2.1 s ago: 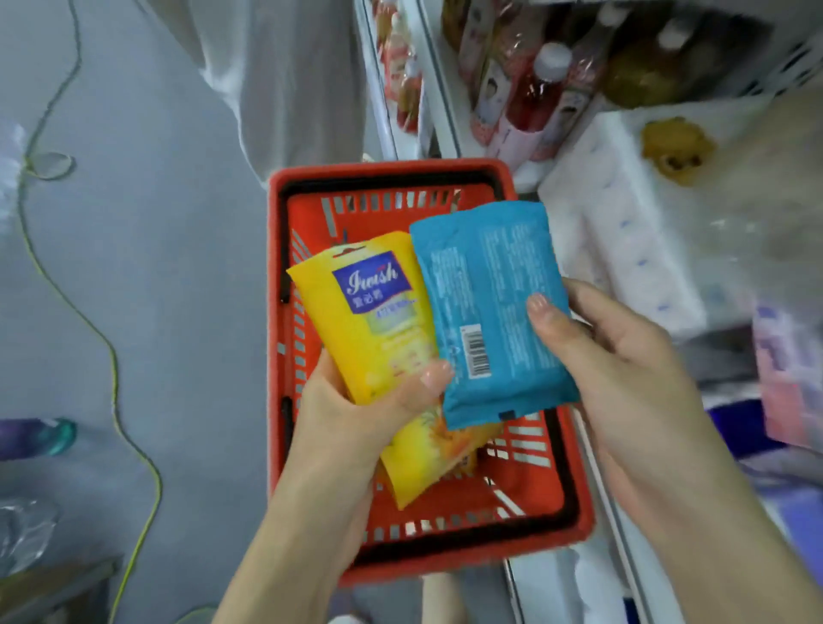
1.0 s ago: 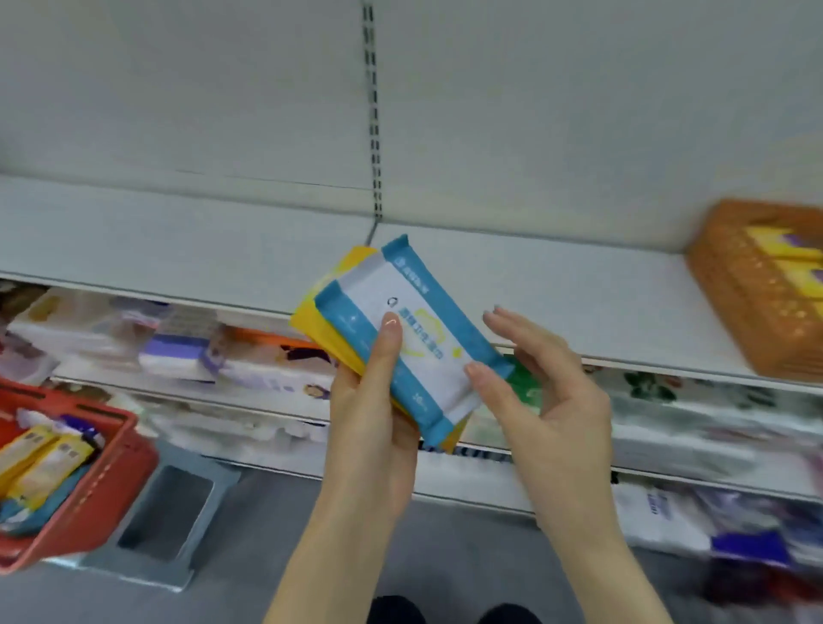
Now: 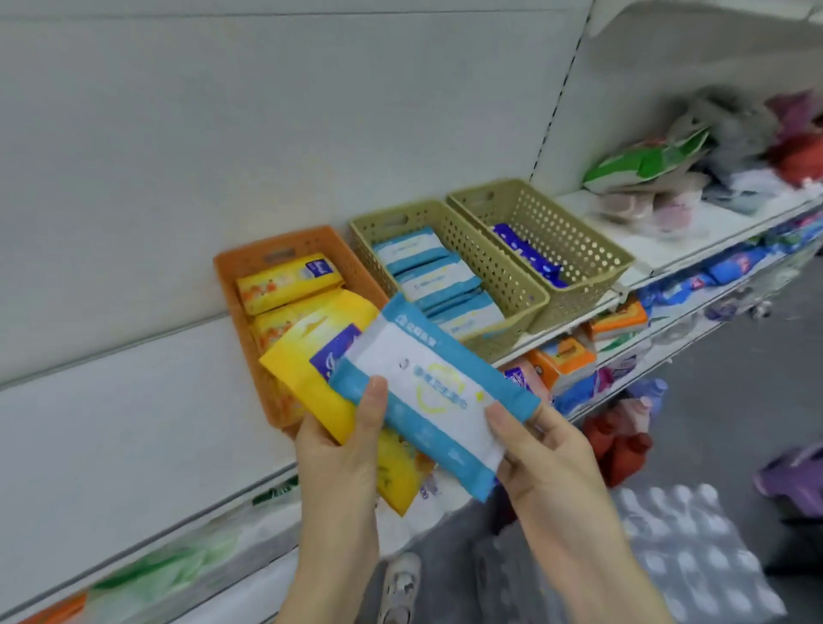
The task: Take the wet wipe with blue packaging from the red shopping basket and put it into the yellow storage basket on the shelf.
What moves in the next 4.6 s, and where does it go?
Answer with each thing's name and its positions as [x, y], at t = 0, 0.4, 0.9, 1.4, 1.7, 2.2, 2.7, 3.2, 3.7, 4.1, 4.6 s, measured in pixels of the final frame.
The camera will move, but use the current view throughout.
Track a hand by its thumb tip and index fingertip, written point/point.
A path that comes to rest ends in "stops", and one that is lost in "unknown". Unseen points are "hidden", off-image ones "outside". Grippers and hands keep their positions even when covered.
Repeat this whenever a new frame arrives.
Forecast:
blue wet wipe pack: [435, 392] [474, 291] [463, 305] [467, 316] [465, 320] [447, 296] stops
yellow wet wipe pack: [332, 386] [422, 247] [398, 248] [385, 250] [387, 243] [377, 240] [374, 267] [310, 341] [280, 240] [266, 258] [283, 254]
left hand: [384, 383]/[368, 358] [444, 286]/[415, 281] [344, 285]/[335, 280] [328, 279]/[306, 283] [316, 266]/[315, 278] [353, 275]/[358, 284] [208, 316]/[214, 319] [302, 355]/[269, 341] [219, 286]/[200, 293] [261, 276]/[250, 292] [259, 270]/[238, 303]
right hand: [483, 411]/[472, 389] [496, 295]/[494, 276] [460, 298]/[461, 281] [470, 309]/[461, 296] [467, 302]/[452, 283] [357, 276]/[323, 239] [415, 251]/[410, 252] [353, 337]/[351, 303] [319, 231]/[327, 210] [288, 261]/[311, 253] [288, 266]/[319, 232]

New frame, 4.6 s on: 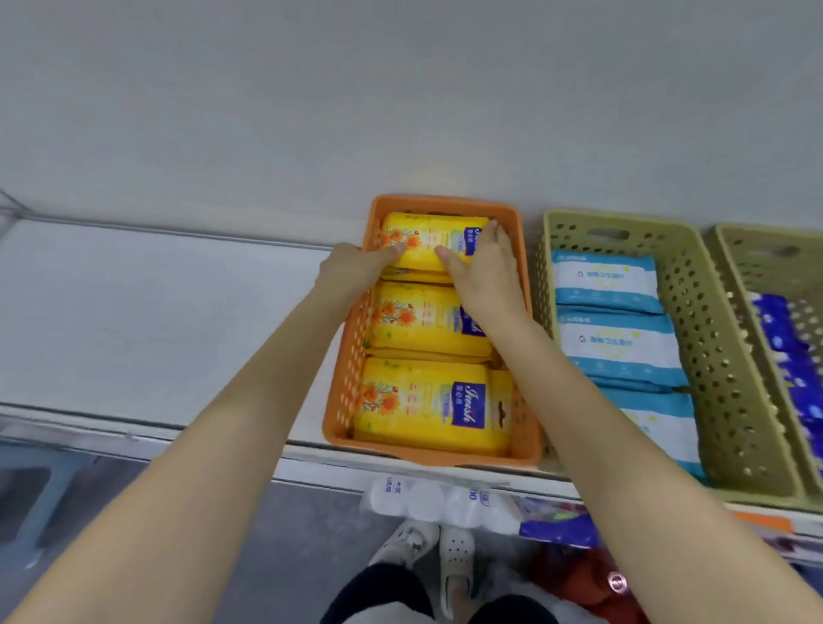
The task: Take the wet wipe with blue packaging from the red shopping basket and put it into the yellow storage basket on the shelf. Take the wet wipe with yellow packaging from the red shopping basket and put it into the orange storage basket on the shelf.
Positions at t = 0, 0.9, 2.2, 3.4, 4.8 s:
left hand: [407, 236]/[376, 256] outside outside outside outside
right hand: [440, 243]/[499, 213] outside outside outside outside

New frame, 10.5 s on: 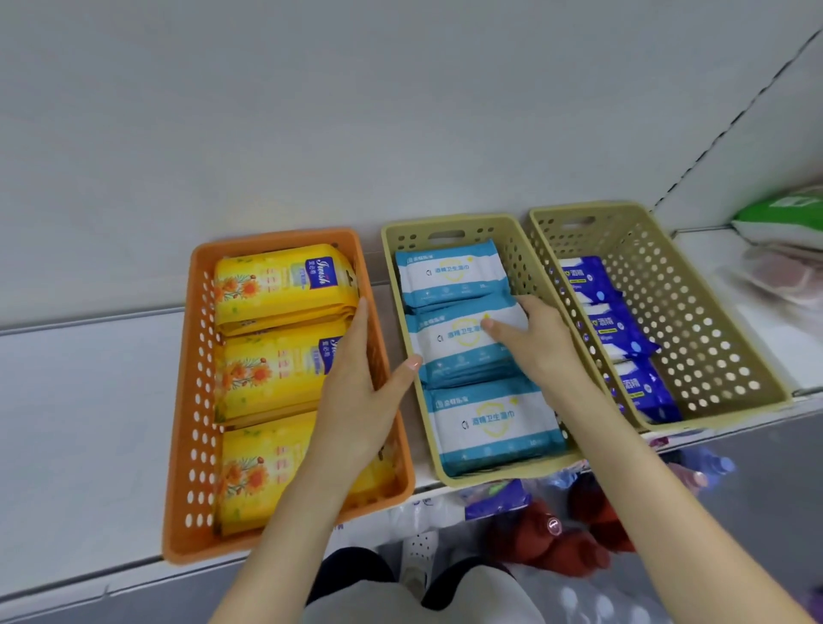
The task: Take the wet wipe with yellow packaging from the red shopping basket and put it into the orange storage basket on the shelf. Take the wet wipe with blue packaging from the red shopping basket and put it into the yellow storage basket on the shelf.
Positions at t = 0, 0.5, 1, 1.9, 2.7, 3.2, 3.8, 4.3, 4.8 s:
blue wet wipe pack: [468, 335] [459, 339] [498, 326] stops
left hand: [422, 354]/[366, 288] [421, 357]/[366, 295] [255, 470]/[207, 414] unknown
right hand: [482, 316]/[495, 301] [462, 341]/[485, 297] [362, 401]/[365, 320] outside outside outside outside outside outside

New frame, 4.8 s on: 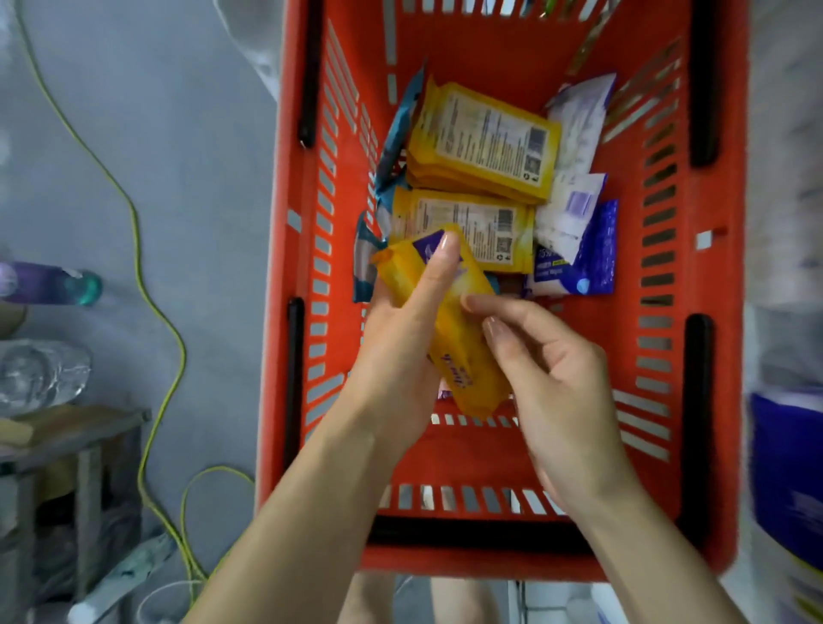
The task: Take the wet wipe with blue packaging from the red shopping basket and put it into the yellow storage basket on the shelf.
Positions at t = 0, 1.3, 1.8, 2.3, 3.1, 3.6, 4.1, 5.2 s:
yellow wet wipe pack: [447, 322] [441, 418] hidden hidden hidden hidden hidden hidden
left hand: [459, 237]/[454, 250] [419, 275]/[427, 269] unknown

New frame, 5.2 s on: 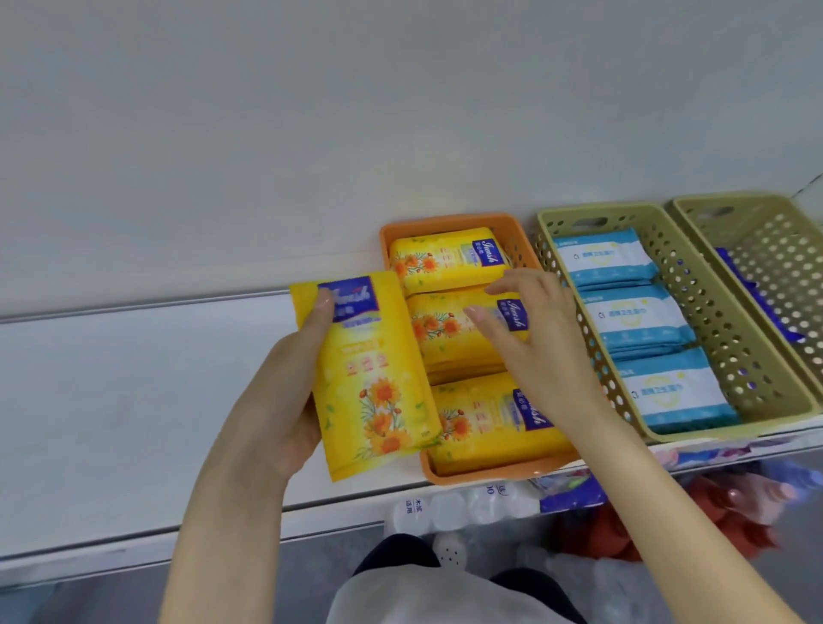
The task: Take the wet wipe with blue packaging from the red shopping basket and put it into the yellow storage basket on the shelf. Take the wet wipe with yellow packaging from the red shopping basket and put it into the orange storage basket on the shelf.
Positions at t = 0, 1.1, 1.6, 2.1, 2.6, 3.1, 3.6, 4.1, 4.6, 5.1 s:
yellow wet wipe pack: [366, 373] [500, 404] [495, 414] [514, 426] [514, 483] hidden hidden hidden hidden hidden
left hand: [336, 289]/[378, 317] [437, 364]/[393, 341] [468, 410]/[423, 371] [470, 402]/[428, 380] outside/[194, 622] outside outside outside outside outside
right hand: [469, 306]/[481, 285] [540, 387]/[559, 395] [524, 408]/[554, 370] [525, 409]/[528, 361] [312, 543]/[290, 495] outside outside outside outside outside

